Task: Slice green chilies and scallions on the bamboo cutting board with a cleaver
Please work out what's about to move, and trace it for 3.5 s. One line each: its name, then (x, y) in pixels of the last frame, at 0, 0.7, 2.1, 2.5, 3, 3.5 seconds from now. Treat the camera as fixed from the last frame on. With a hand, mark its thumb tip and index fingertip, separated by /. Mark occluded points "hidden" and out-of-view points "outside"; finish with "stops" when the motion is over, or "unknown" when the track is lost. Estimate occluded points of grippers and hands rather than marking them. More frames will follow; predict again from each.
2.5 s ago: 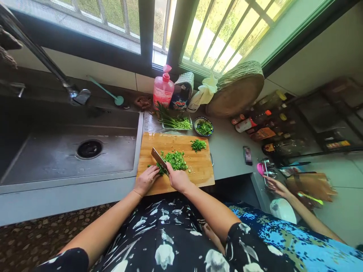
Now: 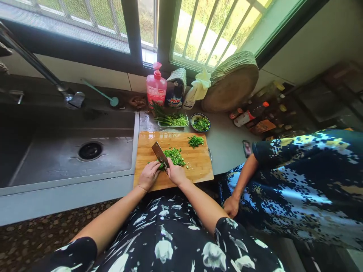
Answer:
left hand: (160, 170)/(162, 165) (154, 161)/(153, 161) (157, 170)/(159, 168) stops
right hand: (168, 169)/(169, 157) (169, 169)/(170, 158) (167, 171)/(168, 160) (167, 171)/(166, 160) (168, 171)/(168, 160) (170, 178)/(168, 165)

